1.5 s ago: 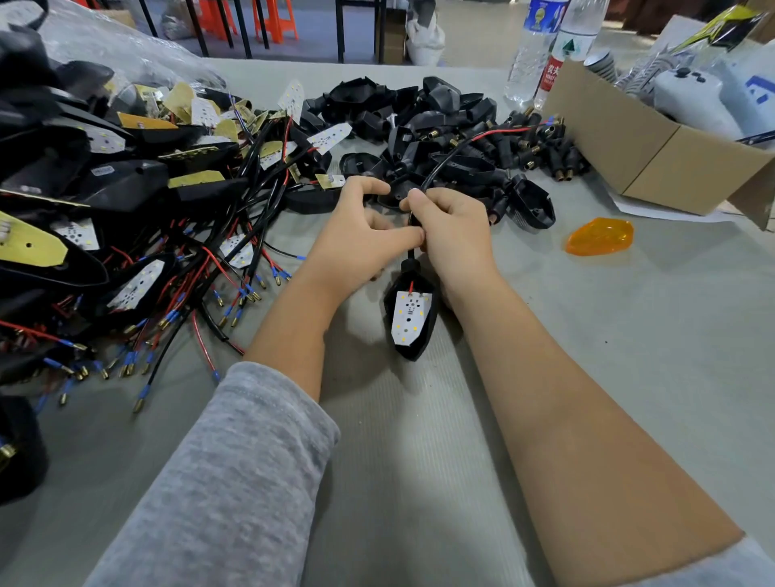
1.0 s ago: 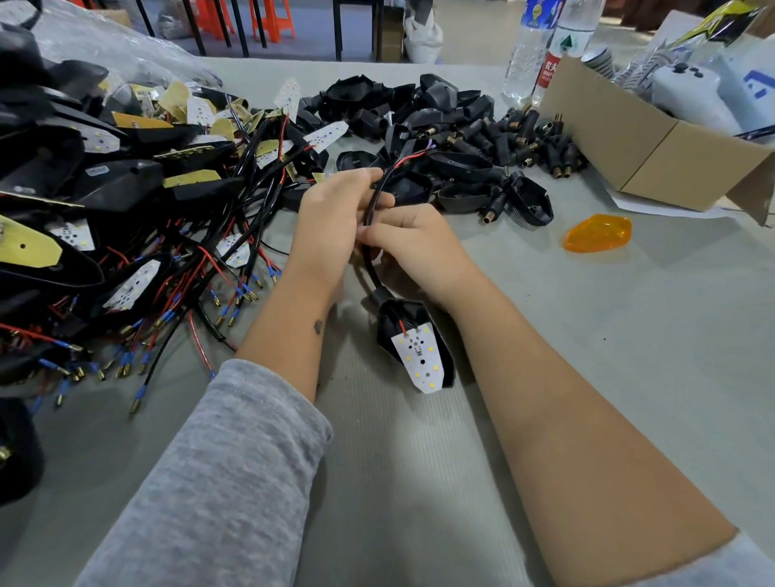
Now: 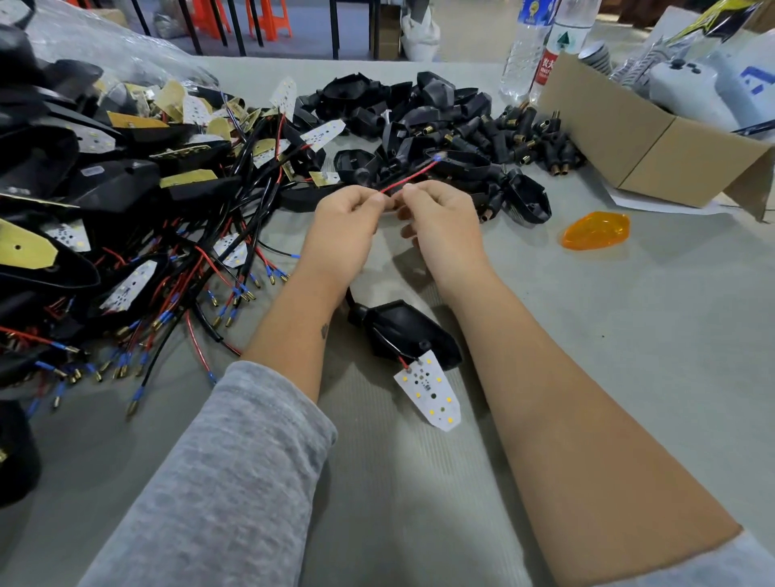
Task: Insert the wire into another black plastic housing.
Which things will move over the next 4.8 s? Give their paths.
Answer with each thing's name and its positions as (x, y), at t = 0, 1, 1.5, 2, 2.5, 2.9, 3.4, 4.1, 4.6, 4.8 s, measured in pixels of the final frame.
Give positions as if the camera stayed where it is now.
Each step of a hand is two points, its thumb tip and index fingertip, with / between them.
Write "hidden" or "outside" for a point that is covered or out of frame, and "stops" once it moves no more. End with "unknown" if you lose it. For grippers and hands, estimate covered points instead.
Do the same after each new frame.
black rubber stalk with threaded tip: hidden (443, 209) (434, 216) (421, 178) (448, 180) (451, 181) (455, 180) (454, 185) (409, 188) (397, 197)
empty black lamp housing: (528, 197) (549, 194) stops
left hand: (375, 196)/(393, 207) (352, 192)/(367, 197) (363, 186)/(368, 201) (343, 211)/(363, 200) (375, 190)/(385, 198) (395, 190)/(395, 195) (394, 197)/(394, 205) (386, 193)/(388, 201) (359, 196)/(379, 195) (359, 198)/(377, 193)
right hand: (408, 192)/(392, 211) (469, 214)/(449, 198) (439, 220)/(449, 213) (428, 180)/(436, 189) (439, 179)/(439, 178) (445, 185)/(446, 181) (449, 181)/(452, 176) (436, 182)/(445, 172) (395, 193)/(388, 184) (415, 176)/(383, 187)

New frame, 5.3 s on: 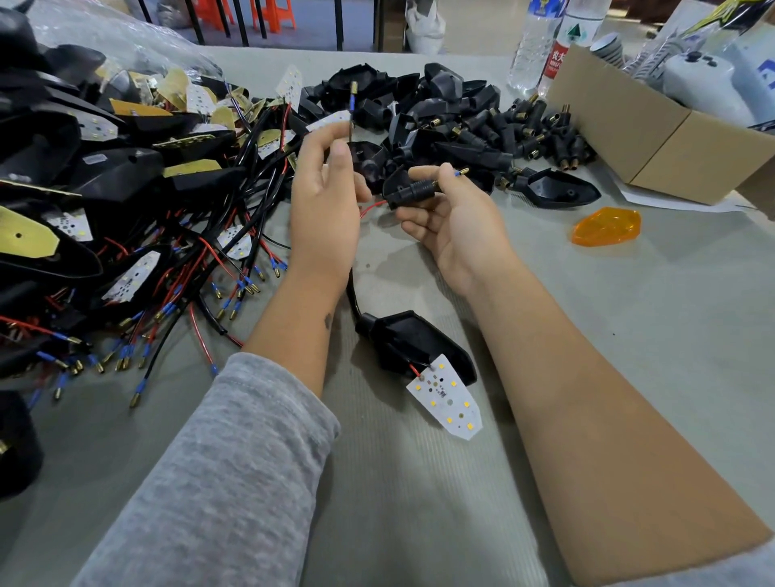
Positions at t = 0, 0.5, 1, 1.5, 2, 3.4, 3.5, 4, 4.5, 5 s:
black lamp housing with wired LED board: (421, 347) (416, 381) (415, 381) (416, 387) (417, 391) (424, 410) (426, 410) (426, 412) (426, 413) (425, 419)
black rubber stalk with threaded tip: (414, 192) (435, 189) (443, 187) (432, 188) (434, 186) (424, 186) (424, 185) (425, 187) (434, 184) (425, 182)
left hand: (336, 148)/(354, 131) (354, 183)/(361, 149) (394, 192)/(408, 191) (384, 195)/(397, 196) (391, 197)/(405, 196) (386, 189)/(394, 188) (384, 189)/(392, 188) (393, 195)/(400, 190) (383, 183)/(387, 188) (388, 179)/(391, 197)
right hand: (443, 168)/(407, 176) (465, 172)/(429, 173) (474, 174)/(438, 171) (460, 168)/(425, 174) (459, 163)/(423, 172) (434, 163)/(418, 175) (415, 180)/(418, 176) (409, 189)/(413, 183) (424, 179)/(428, 175) (409, 184)/(419, 176)

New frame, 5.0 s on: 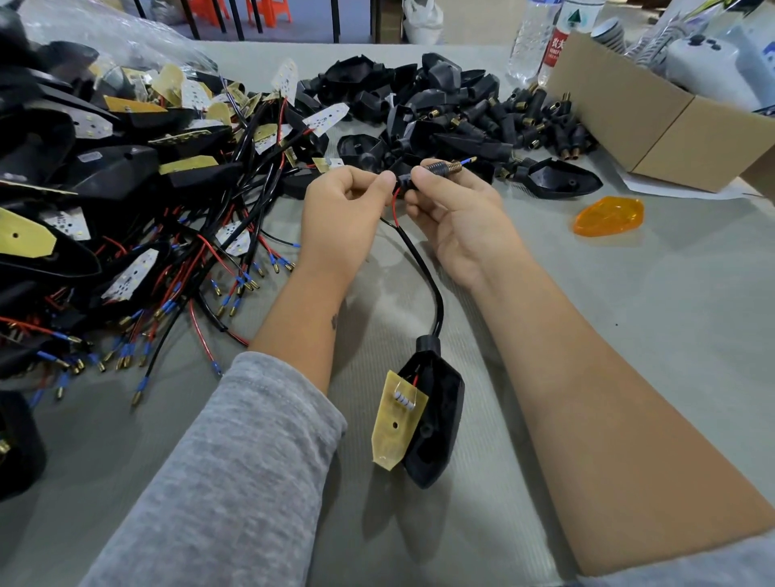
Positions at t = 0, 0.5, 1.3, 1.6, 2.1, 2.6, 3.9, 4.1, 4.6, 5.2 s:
black lamp housing with wired LED board: (429, 413) (430, 414) (429, 417) (430, 417) (434, 418) (428, 393) (399, 353) (398, 353) (403, 342) (461, 334)
black rubber stalk with threaded tip: (425, 174) (426, 175) (441, 170) (443, 170) (432, 174) (459, 166) (461, 168) (449, 173) (460, 170) (480, 178)
left hand: (388, 172)/(390, 190) (392, 189)/(394, 194) (403, 191)/(408, 192) (405, 199)/(414, 202) (400, 185)/(387, 177) (409, 197)/(420, 202) (407, 183)/(422, 206) (412, 190)/(430, 209) (408, 197)/(427, 219) (453, 224)/(467, 259)
right hand: (409, 177)/(419, 168) (408, 176)/(418, 171) (427, 161)/(434, 158) (426, 166)/(430, 160) (417, 172)/(419, 169) (446, 156)/(449, 154) (456, 146)/(443, 166) (440, 150)/(439, 176) (453, 146)/(442, 171) (478, 146)/(474, 186)

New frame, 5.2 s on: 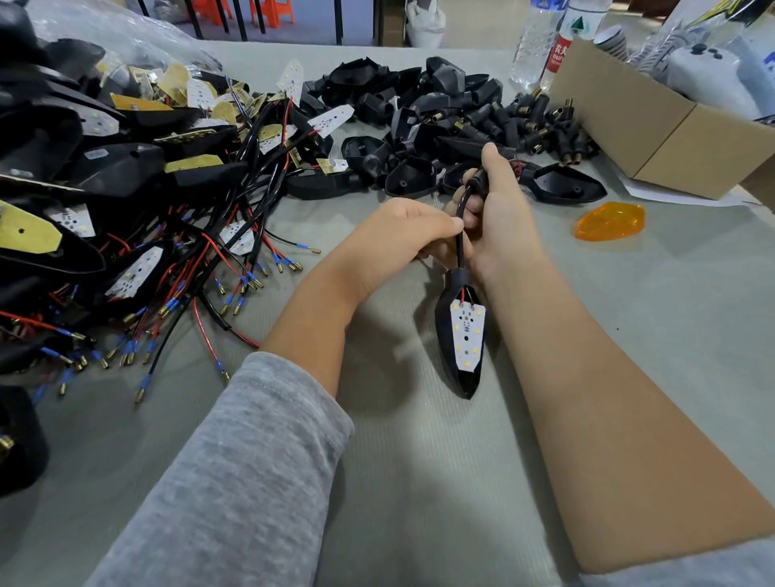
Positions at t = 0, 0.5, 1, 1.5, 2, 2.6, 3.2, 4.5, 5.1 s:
black lamp housing with wired LED board: (463, 335) (413, 309) (414, 291) (414, 286) (398, 273) (405, 210) (389, 206) (372, 206) (380, 202)
black rubber stalk with threaded tip: (483, 180) (458, 176) (471, 172) (455, 172) (445, 178) (475, 165) (463, 165) (433, 181) (433, 175)
left hand: (456, 226)/(470, 261) (437, 206)/(446, 238) (444, 215)/(456, 240) (440, 208)/(451, 236) (439, 211)/(432, 238) (432, 226)/(420, 173) (414, 215)/(389, 177) (362, 197)/(380, 178) (375, 206)/(386, 180)
right hand: (482, 149)/(477, 188) (449, 150)/(449, 187) (461, 139)/(457, 180) (433, 155)/(443, 191) (422, 158)/(430, 192) (474, 136)/(457, 168) (429, 169)/(443, 166) (382, 202)/(376, 185) (417, 194)/(423, 187)

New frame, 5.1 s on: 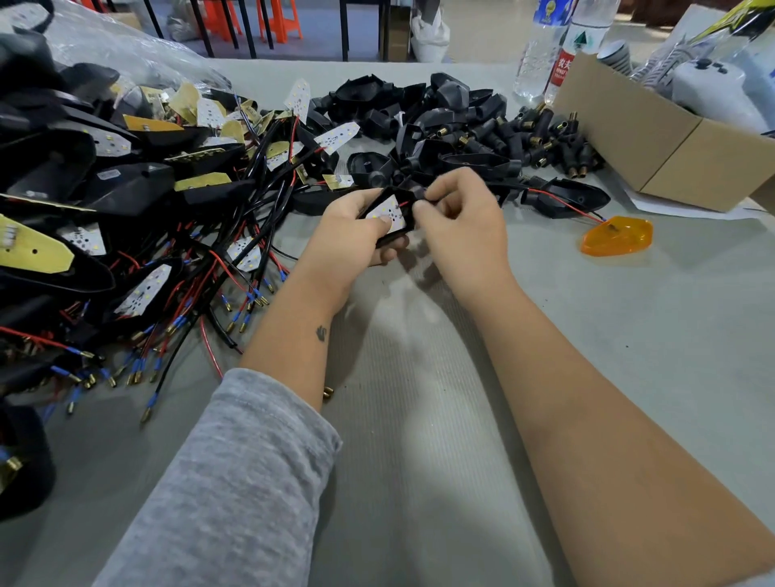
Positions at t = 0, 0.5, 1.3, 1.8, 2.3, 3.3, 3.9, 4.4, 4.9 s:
black lamp housing with wired LED board: (385, 218) (376, 218) (373, 220) (369, 205) (314, 164) (179, 124) (140, 125) outside outside
black rubber stalk with threaded tip: (438, 191) (450, 189) (448, 194) (446, 189) (400, 180) (274, 158) (245, 158) (137, 73) hidden
amber plastic lens: (616, 236) (616, 236) (657, 273) (661, 274) (602, 252) stops
left hand: (380, 222)/(391, 196) (367, 221)/(395, 204) (360, 223)/(378, 208) (361, 208)/(367, 194) (378, 178)/(379, 169) (259, 155)/(240, 138) (223, 157)/(193, 133) (109, 49)/(101, 37) outside
right hand: (422, 210)/(428, 204) (487, 182)/(466, 195) (506, 174)/(499, 179) (507, 178)/(496, 180) (458, 175)/(450, 181) (425, 237)/(417, 231) (526, 227)/(491, 178) (241, 176)/(228, 190) outside

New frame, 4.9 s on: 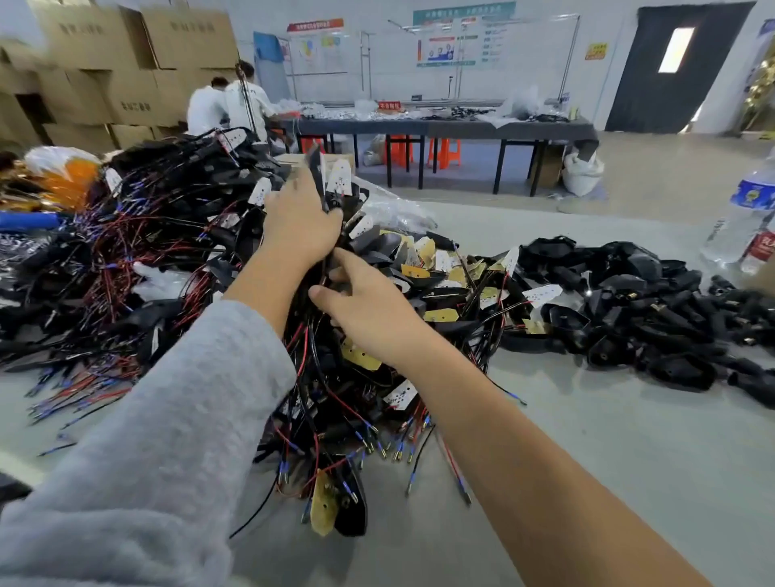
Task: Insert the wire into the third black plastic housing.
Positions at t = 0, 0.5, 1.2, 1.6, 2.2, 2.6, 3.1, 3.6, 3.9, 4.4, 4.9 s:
black lamp housing with wired LED board: (316, 176) (347, 196) (347, 196) (347, 196) (347, 196) (347, 196) hidden hidden hidden hidden hidden
LED board with black cable: hidden hidden hidden (562, 316) (575, 312) (648, 339) outside (766, 360) (761, 355) outside outside
LED board with black cable: (511, 259) (511, 259) (511, 259) (511, 259) (542, 278) (595, 333) (602, 338) stops
left hand: (332, 208)/(306, 175) (329, 228)/(307, 182) (503, 349)/(500, 342) (488, 359)/(496, 330) (528, 329)/(524, 331) (579, 350)/(577, 342) (601, 376)/(594, 375) (587, 367)/(587, 363) (597, 378)/(596, 375) (591, 377)/(590, 381) (583, 364)/(560, 386)
right hand: (313, 282)/(316, 256) (472, 336)/(457, 339) (576, 384)/(563, 392) (580, 382)/(566, 390) (586, 382)/(568, 391) (599, 367)/(585, 356) (697, 359)/(695, 365) (700, 356)/(700, 371) (691, 353)/(683, 364) (725, 355)/(701, 364) (675, 362)/(661, 362)

